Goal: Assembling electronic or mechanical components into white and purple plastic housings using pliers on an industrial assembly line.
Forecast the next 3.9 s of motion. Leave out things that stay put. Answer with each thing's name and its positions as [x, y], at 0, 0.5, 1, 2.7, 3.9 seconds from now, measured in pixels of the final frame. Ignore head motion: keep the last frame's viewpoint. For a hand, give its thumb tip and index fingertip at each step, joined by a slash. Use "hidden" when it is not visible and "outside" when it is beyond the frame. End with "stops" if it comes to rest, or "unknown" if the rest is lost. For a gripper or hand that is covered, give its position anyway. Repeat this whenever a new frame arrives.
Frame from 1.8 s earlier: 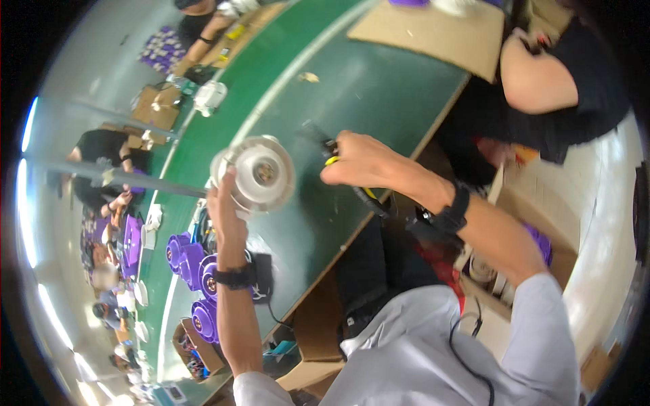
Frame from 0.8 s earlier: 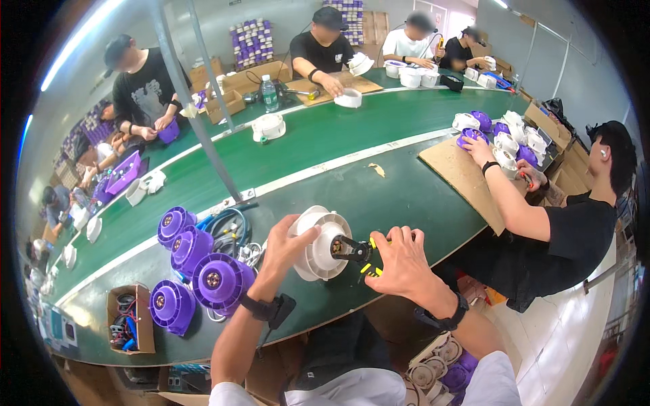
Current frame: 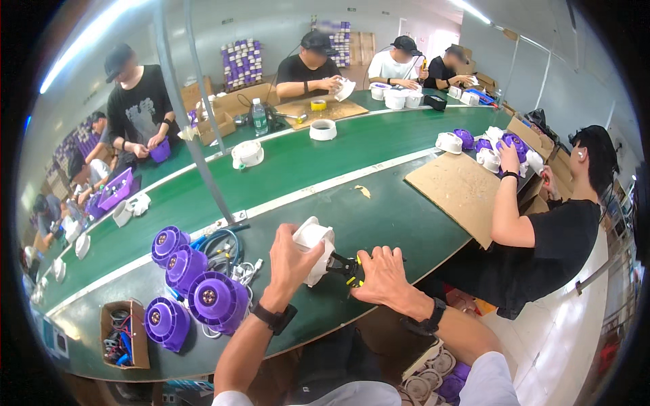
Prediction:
white round plastic housing: [314, 250] [304, 249] [304, 246] [329, 246] [231, 244]
yellow and black pliers: [353, 271] [344, 268] [341, 268] [342, 278] [404, 258]
left hand: [321, 244]/[298, 228] [303, 245]/[287, 241] [304, 244]/[289, 241] [330, 235]/[314, 223] [206, 222]/[204, 224]
right hand: [357, 285]/[366, 262] [349, 284]/[358, 262] [347, 282]/[360, 267] [355, 293]/[353, 289] [391, 253]/[393, 247]

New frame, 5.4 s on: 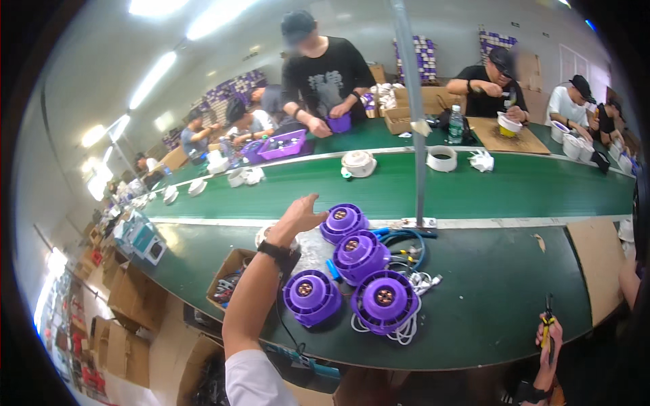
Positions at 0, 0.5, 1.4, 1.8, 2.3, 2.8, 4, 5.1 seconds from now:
yellow and black pliers: [547, 327] [550, 333] [510, 301] [515, 308] [515, 308] [515, 308] [515, 308] [525, 318]
white round plastic housing: hidden hidden hidden hidden hidden outside [501, 382] [481, 275]
left hand: [327, 214]/[317, 198] [336, 236]/[335, 216] [354, 306]/[345, 291] [442, 367]/[428, 366] [447, 347]/[434, 353] [438, 352]/[431, 352] [480, 382]/[495, 369] [468, 276]/[474, 269]
right hand: [556, 325]/[545, 315] [557, 325]/[542, 314] [500, 305]/[514, 302] outside outside outside [536, 391]/[526, 381] [518, 341]/[536, 322]

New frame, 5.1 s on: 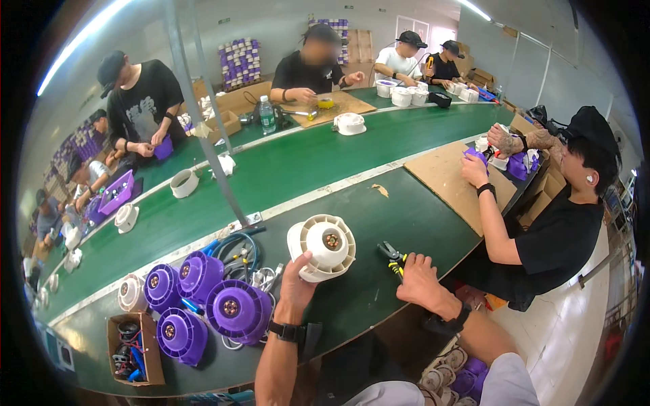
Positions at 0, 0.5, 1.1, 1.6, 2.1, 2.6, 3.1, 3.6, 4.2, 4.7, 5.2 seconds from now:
yellow and black pliers: [398, 263] [420, 258] [403, 253] [379, 275] [378, 271] [376, 270] [367, 277] [365, 277] [371, 274] [368, 276] [371, 268]
white round plastic housing: [322, 247] [327, 251] [327, 248] [328, 249] [332, 247] [333, 246] [328, 247] [331, 244] [336, 242] stops
left hand: [306, 253]/[314, 243] [325, 262]/[316, 252] [322, 268]/[320, 259] [315, 263]/[321, 252] [330, 269]/[317, 246] [338, 274]/[318, 248] [334, 259]/[316, 242] [331, 246]/[317, 238] [337, 234]/[323, 233] [348, 231]/[332, 236] [340, 238]/[318, 225]
right hand: [404, 285]/[414, 261] [429, 270]/[430, 253] [406, 268]/[415, 242] [380, 292]/[384, 259] [380, 291]/[388, 256] [381, 288]/[387, 266] [372, 294]/[379, 278] [373, 294]/[379, 288] [379, 290]/[384, 288] [381, 288]/[382, 272] [378, 285]/[385, 272]

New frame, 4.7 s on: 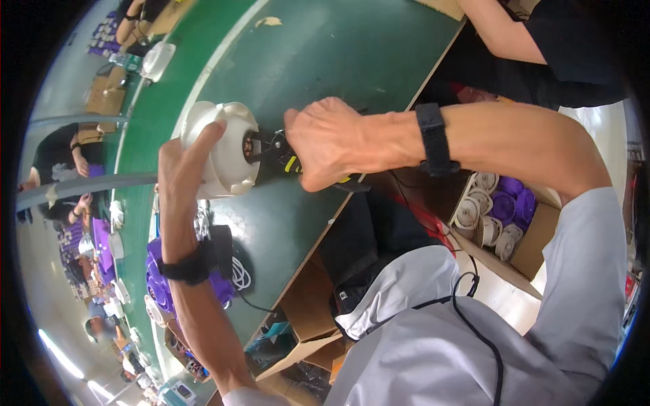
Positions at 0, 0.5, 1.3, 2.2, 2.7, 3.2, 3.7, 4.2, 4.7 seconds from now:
yellow and black pliers: [288, 154] [284, 142] [300, 158] [326, 148] [323, 140] [339, 155] [340, 152] [328, 138] [320, 146]
white round plastic housing: [218, 150] [217, 146] [228, 153] [243, 151] [239, 153] [252, 146] [257, 145] [250, 140] [246, 163]
left hand: [214, 124]/[215, 135] [203, 147]/[187, 143] [232, 169]/[206, 160] [266, 171]/[232, 156] [238, 136]/[216, 130] [263, 157]/[223, 136] [274, 157]/[230, 145] [254, 135]/[216, 124] [249, 139]/[216, 134]
right hand: [317, 160]/[311, 131] [306, 162]/[315, 130] [319, 180]/[329, 147] [337, 174]/[358, 163] [347, 157]/[347, 117] [349, 180]/[361, 159] [345, 176]/[369, 165] [345, 161]/[351, 125] [346, 153]/[340, 123]

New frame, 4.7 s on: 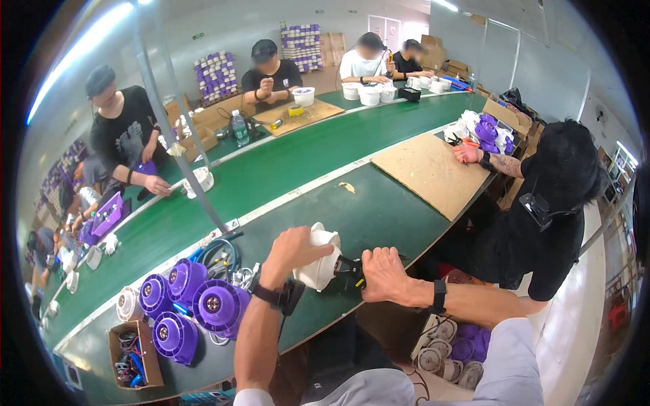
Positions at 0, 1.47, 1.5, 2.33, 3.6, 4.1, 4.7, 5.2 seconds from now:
white round plastic housing: [318, 258] [332, 247] [331, 249] [321, 259] [334, 252] [335, 252] [328, 255] [333, 259]
left hand: [331, 245]/[309, 232] [338, 243]/[316, 233] [340, 240]/[317, 231] [315, 248]/[307, 238] [336, 272]/[313, 236] [331, 250]/[316, 225] [323, 251]/[311, 225] [322, 251]/[308, 245]
right hand: [371, 282]/[376, 263] [372, 285]/[383, 266] [374, 284]/[383, 265] [367, 295]/[377, 272] [372, 294]/[382, 284] [371, 292]/[383, 289] [367, 289]/[372, 275] [369, 280]/[381, 263]

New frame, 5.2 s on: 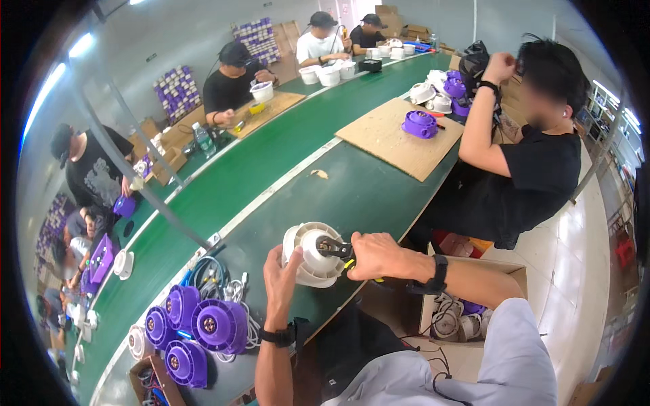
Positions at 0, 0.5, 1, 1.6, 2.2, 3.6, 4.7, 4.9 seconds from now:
yellow and black pliers: [348, 256] [366, 235] [367, 208] [351, 226] [350, 245] [348, 253] [339, 263] [342, 247]
white round plastic housing: [314, 255] [304, 256] [301, 255] [295, 246] [302, 252] [302, 254] [305, 245] [305, 245]
left hand: [300, 250]/[287, 245] [284, 248]/[279, 247] [285, 260]/[287, 256] [285, 252]/[277, 240] [297, 252]/[287, 235] [305, 242]/[287, 244] [294, 247]/[275, 226] [297, 230]/[277, 217]
right hand: [355, 269]/[365, 248] [355, 254]/[362, 244] [351, 219]/[364, 202] [354, 242]/[343, 210] [364, 256]/[346, 224] [364, 258]/[352, 232] [348, 279]/[349, 266] [357, 261]/[349, 236]

